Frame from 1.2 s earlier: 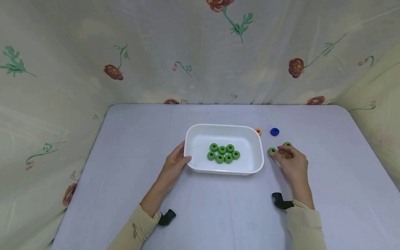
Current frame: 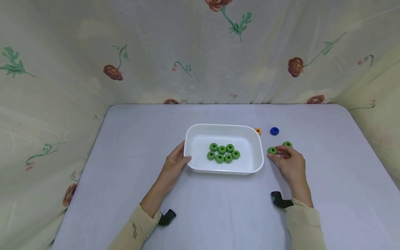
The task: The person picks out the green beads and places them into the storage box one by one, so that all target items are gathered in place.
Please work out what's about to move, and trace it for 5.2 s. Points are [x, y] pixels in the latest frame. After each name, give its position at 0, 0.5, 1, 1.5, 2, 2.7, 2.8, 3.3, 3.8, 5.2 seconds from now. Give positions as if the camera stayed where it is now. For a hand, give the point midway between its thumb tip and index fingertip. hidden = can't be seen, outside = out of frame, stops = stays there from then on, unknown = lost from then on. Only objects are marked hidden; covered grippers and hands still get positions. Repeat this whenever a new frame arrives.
green bead: [272, 151] [272, 151] [272, 151] [273, 149] [270, 144] [212, 139] stops
right hand: [272, 150] [272, 150] [272, 149] [272, 148] [270, 143] [240, 145] [239, 144] [239, 144] [249, 140] [289, 145]

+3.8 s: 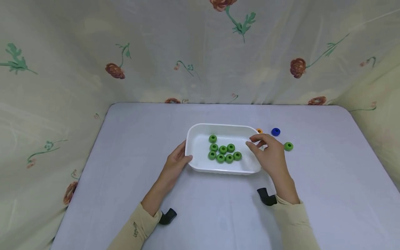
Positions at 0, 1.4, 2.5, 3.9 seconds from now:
green bead: [288, 147] [288, 146] [288, 146] [246, 139]
right hand: [250, 140] [290, 146] [287, 145] [247, 139]

